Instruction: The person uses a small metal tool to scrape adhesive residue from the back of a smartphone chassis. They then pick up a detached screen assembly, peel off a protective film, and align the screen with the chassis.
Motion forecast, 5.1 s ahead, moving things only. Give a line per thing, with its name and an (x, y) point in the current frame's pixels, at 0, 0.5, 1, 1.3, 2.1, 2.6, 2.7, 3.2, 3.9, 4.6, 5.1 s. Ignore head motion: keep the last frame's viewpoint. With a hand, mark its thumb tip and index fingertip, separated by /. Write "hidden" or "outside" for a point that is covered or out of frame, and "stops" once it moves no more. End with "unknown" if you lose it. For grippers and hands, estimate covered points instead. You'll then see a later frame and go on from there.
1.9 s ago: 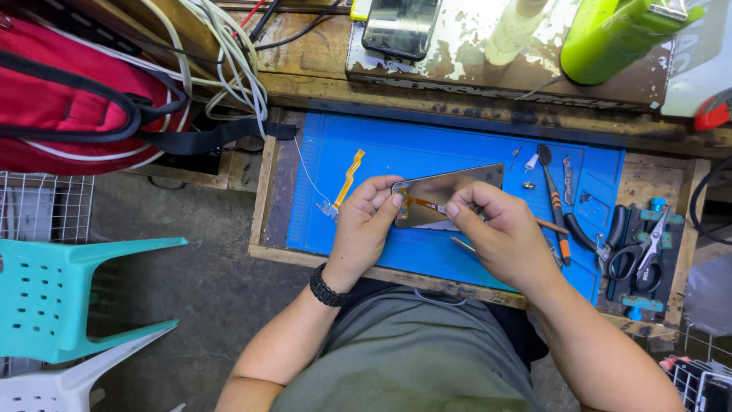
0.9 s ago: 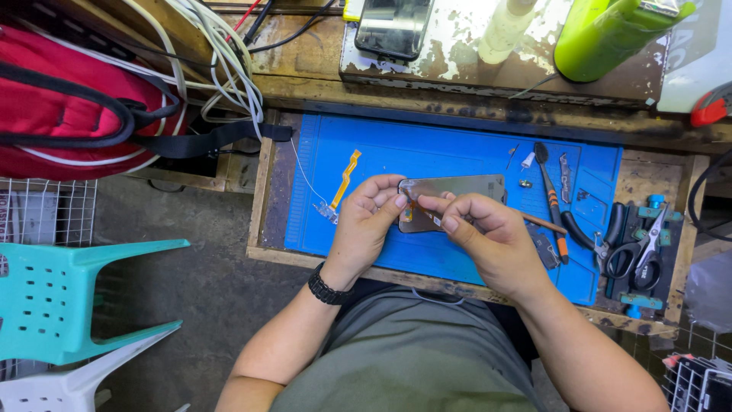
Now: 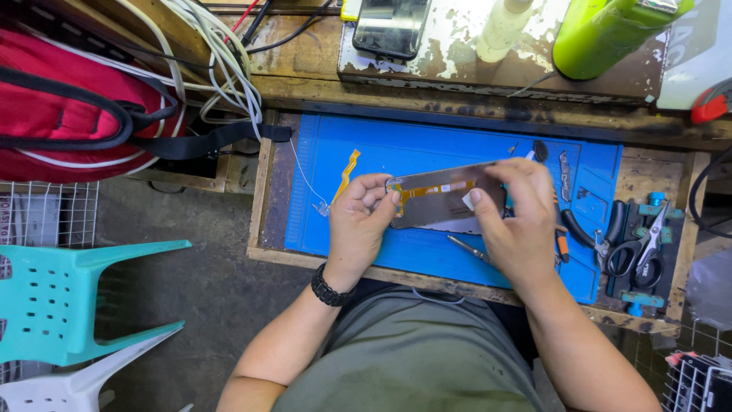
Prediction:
phone screen assembly with orange flex cable: (447, 197) (449, 185) (475, 172) (491, 148) (515, 146) (507, 139) (499, 130) (506, 128) (502, 132) (479, 147) (480, 150)
left hand: (395, 195)/(393, 179) (396, 198)/(385, 176) (434, 200)/(442, 190) (477, 156)/(487, 139) (497, 186)/(507, 127) (488, 172)/(491, 137) (485, 164)/(487, 128) (491, 181)/(492, 124) (482, 156)/(490, 146) (469, 139)/(495, 132) (451, 122)/(507, 142)
right hand: (477, 192)/(490, 172) (491, 181)/(504, 145) (511, 137)/(510, 107) (523, 116)/(528, 84) (515, 133)/(549, 89) (529, 137)/(560, 88) (522, 142)/(555, 86) (520, 141)/(551, 89) (517, 148)/(531, 98) (498, 168)/(506, 119) (517, 146)/(542, 101)

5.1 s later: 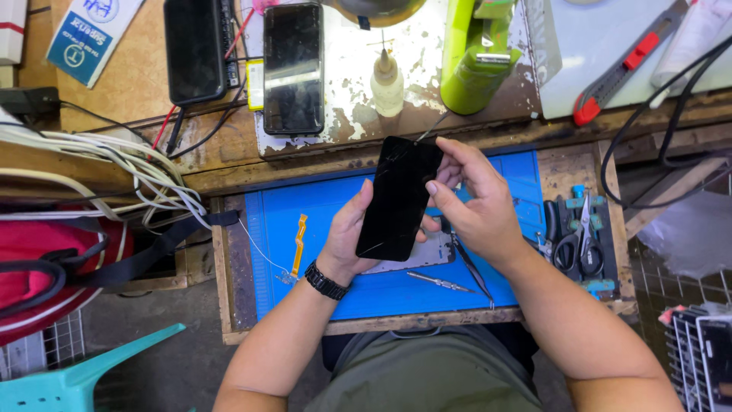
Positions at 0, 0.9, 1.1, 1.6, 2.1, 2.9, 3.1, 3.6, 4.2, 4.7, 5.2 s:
phone screen assembly with orange flex cable: (398, 198) (410, 185) (419, 184) (435, 178) (435, 176) (432, 165) (432, 167) (429, 162) (428, 160) (427, 160) (437, 177)
left hand: (364, 179)/(423, 181) (428, 218)/(394, 161) (425, 218)/(396, 160) (415, 215)/(417, 191) (420, 222)/(424, 185) (415, 208)/(415, 188) (414, 210)/(414, 190) (412, 212)/(413, 189) (417, 217)/(415, 187) (417, 213)/(413, 182) (418, 213)/(422, 196)
right hand: (430, 186)/(437, 142) (442, 186)/(437, 144) (449, 170)/(450, 133) (460, 161)/(470, 124) (441, 175)/(470, 120) (435, 187)/(485, 104) (426, 207)/(477, 110) (426, 218)/(471, 124) (433, 197)/(462, 121) (435, 195)/(462, 123) (448, 182)/(477, 114)

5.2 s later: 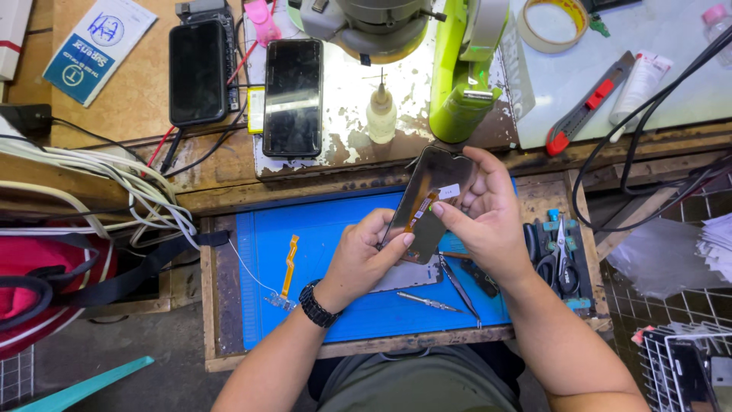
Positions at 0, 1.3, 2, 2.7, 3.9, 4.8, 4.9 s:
phone screen assembly with orange flex cable: (428, 204) (417, 207) (418, 212) (422, 217) (416, 223) (424, 238) (421, 234)
left hand: (410, 237)/(413, 221) (404, 230)/(407, 225) (408, 234)/(411, 217) (417, 244)/(417, 226) (409, 235)/(411, 224) (418, 241)/(410, 243) (417, 238)/(406, 238)
right hand: (438, 208)/(463, 148) (421, 214)/(449, 150) (419, 220)/(447, 154) (419, 220)/(448, 156) (430, 216)/(440, 165) (423, 222)/(439, 187) (420, 223)/(437, 186)

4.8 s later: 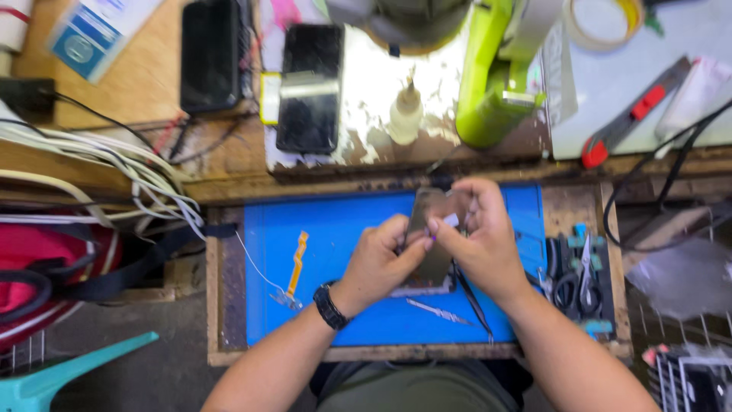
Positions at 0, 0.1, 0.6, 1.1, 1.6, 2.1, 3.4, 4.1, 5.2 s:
phone screen assembly with orange flex cable: (433, 238) (430, 234) (424, 238) (424, 245) (420, 245) (420, 244) (383, 244) (421, 222) (427, 226)
left hand: (427, 241)/(418, 241) (426, 238)/(414, 237) (418, 234)/(420, 223) (416, 235)/(405, 242) (412, 232)/(402, 243) (412, 231)/(408, 238) (398, 231)/(428, 224) (377, 202)/(436, 224) (423, 255)/(431, 208)
right hand: (433, 221)/(453, 184) (431, 222)/(450, 183) (426, 221)/(440, 185) (421, 230)/(439, 198) (418, 230)/(435, 198) (420, 232)/(437, 197) (425, 235)/(430, 183) (461, 210)/(463, 177) (433, 241)/(458, 159)

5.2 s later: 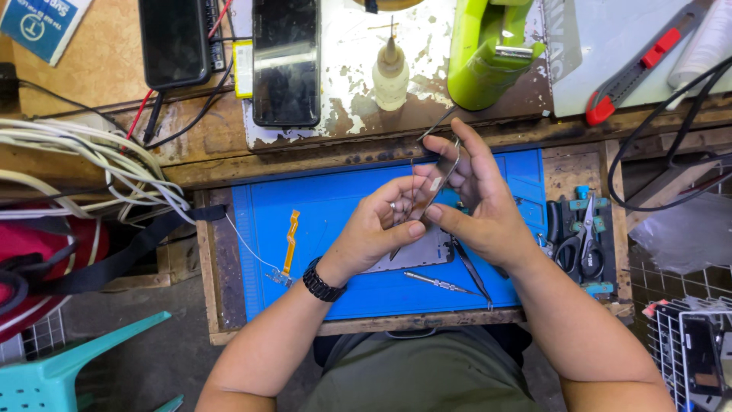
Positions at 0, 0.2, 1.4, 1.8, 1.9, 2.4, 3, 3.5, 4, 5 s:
left hand: (421, 228)/(429, 178) (426, 230)/(425, 177) (436, 240)/(421, 176) stops
right hand: (431, 212)/(456, 124) (432, 212)/(456, 122) (449, 206)/(451, 128) (453, 204)/(450, 128) (452, 205)/(450, 128) (444, 208)/(446, 130) unknown

